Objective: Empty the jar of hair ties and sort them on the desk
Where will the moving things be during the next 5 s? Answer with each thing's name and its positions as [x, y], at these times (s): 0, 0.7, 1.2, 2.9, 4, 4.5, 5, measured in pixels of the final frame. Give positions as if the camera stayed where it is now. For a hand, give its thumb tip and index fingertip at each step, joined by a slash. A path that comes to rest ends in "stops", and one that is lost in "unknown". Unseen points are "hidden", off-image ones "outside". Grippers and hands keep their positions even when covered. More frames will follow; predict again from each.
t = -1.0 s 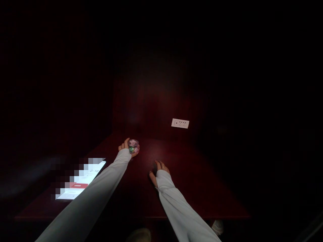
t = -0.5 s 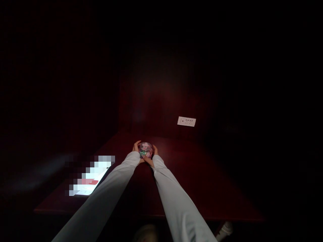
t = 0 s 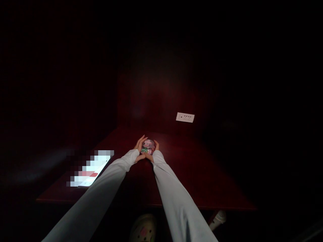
clear plastic jar: [148, 148] [148, 148] [149, 145] [153, 145] [155, 146] stops
round clear jar lid: [148, 143] [147, 144] [148, 142] [141, 147] [141, 148] [134, 142] [128, 139]
bunch of colorful hair ties: [147, 150] [149, 150] [150, 147] [153, 146] [154, 147] stops
left hand: [146, 152]/[146, 137] [148, 146]/[151, 139] [148, 143]/[149, 137] [143, 151]/[140, 140] [143, 151]/[139, 142] [135, 143]/[130, 138] [136, 145]/[135, 142]
right hand: [144, 151]/[152, 138] [143, 153]/[152, 137] [144, 152]/[152, 137] [147, 150]/[159, 140] [149, 149]/[160, 139] [149, 151]/[161, 142] [149, 152]/[162, 142]

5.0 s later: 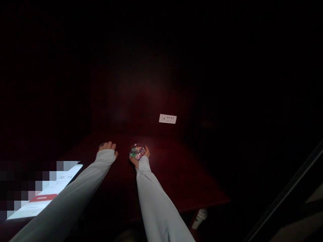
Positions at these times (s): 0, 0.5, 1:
left hand: [114, 151]/[113, 148] [127, 146]/[128, 140] [130, 149]/[127, 141]
right hand: [129, 158]/[143, 145] [131, 156]/[142, 142] [132, 149]/[136, 140]

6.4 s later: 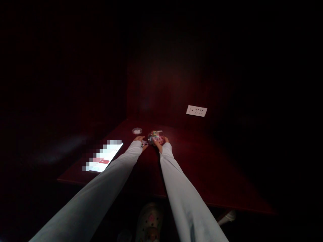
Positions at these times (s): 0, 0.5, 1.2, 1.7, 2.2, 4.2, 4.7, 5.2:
clear plastic jar: [156, 138] [159, 138] [158, 138] [157, 139] [158, 138] [146, 131] stops
bunch of colorful hair ties: [156, 139] [158, 139] [157, 139] [157, 139] [158, 139] [145, 134] [144, 136] [145, 137]
left hand: [146, 146]/[145, 137] [146, 147]/[142, 136] [145, 147]/[148, 140] [146, 147]/[148, 141] [146, 148]/[148, 142] [134, 129]/[140, 129] [130, 128]/[139, 129] [131, 127]/[141, 130]
right hand: [153, 139]/[159, 137] [158, 136]/[164, 137] [160, 135]/[164, 137] [160, 135]/[163, 137] [161, 135]/[164, 137] [143, 139]/[145, 129] stops

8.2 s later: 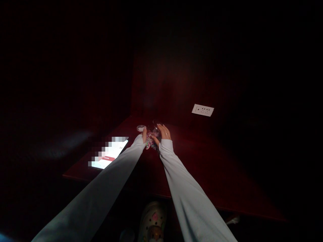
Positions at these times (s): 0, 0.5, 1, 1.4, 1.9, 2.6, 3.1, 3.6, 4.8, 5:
clear plastic jar: [155, 130] [157, 129] [159, 128] [161, 130] [159, 131] [158, 132] [157, 132] [157, 131] [133, 133] [132, 133]
bunch of colorful hair ties: [152, 141] [152, 141] [154, 144] stops
right hand: [153, 135]/[156, 124] [154, 134]/[158, 124] [157, 135]/[163, 123] [160, 136]/[164, 124] [159, 136]/[162, 124] [157, 137]/[159, 126] [166, 132]/[165, 123] unknown

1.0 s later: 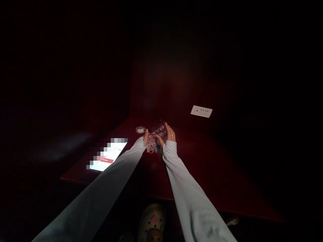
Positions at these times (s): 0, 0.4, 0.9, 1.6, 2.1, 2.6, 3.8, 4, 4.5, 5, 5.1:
clear plastic jar: [159, 129] [161, 131] [159, 132] [157, 133] [156, 133] [156, 132] [132, 134] stops
right hand: [157, 136]/[162, 124] [160, 137]/[163, 125] [158, 137]/[162, 125] [156, 138]/[158, 127] [165, 133]/[165, 124] unknown

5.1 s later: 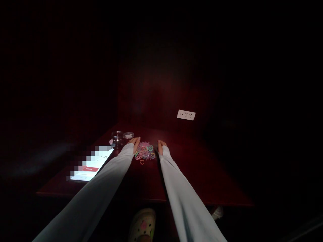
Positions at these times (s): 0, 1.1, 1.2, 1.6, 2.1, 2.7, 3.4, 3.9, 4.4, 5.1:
left hand: [138, 138]/[140, 139] [144, 140]/[146, 140] [146, 140]/[149, 141] [145, 138]/[148, 141] [143, 139]/[148, 140] [140, 141]/[142, 143] [140, 141]/[141, 143] [148, 148]/[148, 144] [147, 147]/[147, 148] [145, 146]/[146, 145]
right hand: [158, 141]/[155, 141] [153, 143]/[150, 140] [151, 143]/[149, 140] [152, 143]/[148, 144] [157, 147]/[153, 146] [149, 143]/[148, 143] [151, 141]/[151, 144] [151, 139]/[149, 141] [150, 140]/[149, 142] [154, 138]/[151, 142]

